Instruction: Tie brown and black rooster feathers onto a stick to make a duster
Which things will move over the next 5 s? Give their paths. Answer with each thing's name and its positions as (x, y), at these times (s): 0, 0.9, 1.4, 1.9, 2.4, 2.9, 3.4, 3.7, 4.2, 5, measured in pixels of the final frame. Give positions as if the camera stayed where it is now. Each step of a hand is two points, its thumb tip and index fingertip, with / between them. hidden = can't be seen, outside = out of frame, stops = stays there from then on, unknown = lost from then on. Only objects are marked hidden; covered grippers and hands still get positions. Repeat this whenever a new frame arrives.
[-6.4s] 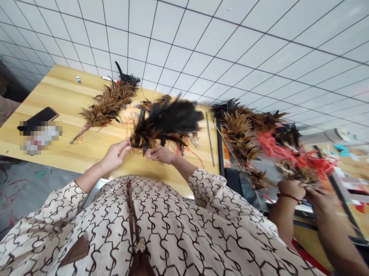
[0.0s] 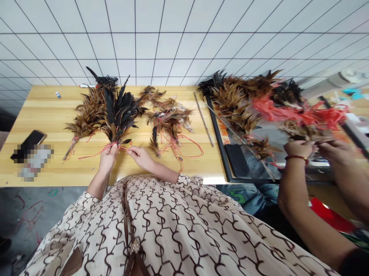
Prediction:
black and brown feather duster: (119, 119) (97, 118) (108, 118) (107, 118) (121, 122) (124, 123) (123, 120) (126, 121) (126, 121) (101, 118)
small brown feather tuft: (155, 142) (155, 142) (155, 140) (197, 115) (123, 140) (122, 140) hidden hidden hidden hidden
long red string: (183, 151) (183, 151) (183, 151) (183, 151) (183, 151) (183, 151) (183, 151) (183, 151) (183, 151) (148, 145)
left hand: (117, 142)/(114, 151) (100, 143)/(97, 152) (107, 144)/(105, 152) (109, 142)/(106, 152) (118, 144)/(113, 153) (122, 145)/(119, 153) (121, 142)/(117, 152) (123, 144)/(120, 153) (123, 144)/(118, 155) (106, 140)/(102, 151)
right hand: (127, 151)/(128, 157) (155, 129)/(149, 129) (153, 146)/(156, 146) (192, 111)/(188, 117) (119, 139)/(124, 142) (122, 137)/(127, 139) (119, 152)/(125, 144) (122, 148)/(126, 149) (121, 148)/(124, 148) (147, 134)/(142, 136)

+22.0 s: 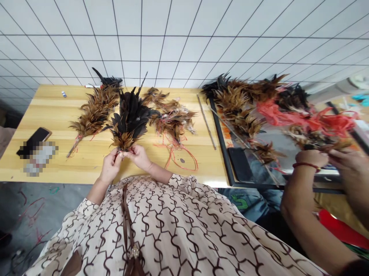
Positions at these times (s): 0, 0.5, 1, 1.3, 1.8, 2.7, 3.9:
black and brown feather duster: (129, 123) (133, 121) (139, 124) (140, 125) (140, 125) (139, 123) (113, 116)
left hand: (122, 153)/(122, 156) (123, 150)/(123, 147) (127, 152)/(127, 148) (128, 155)/(126, 151) (118, 150)/(121, 151) (129, 155)/(127, 146) (110, 136)/(110, 144)
right hand: (120, 153)/(124, 150) (124, 147)/(128, 150) stops

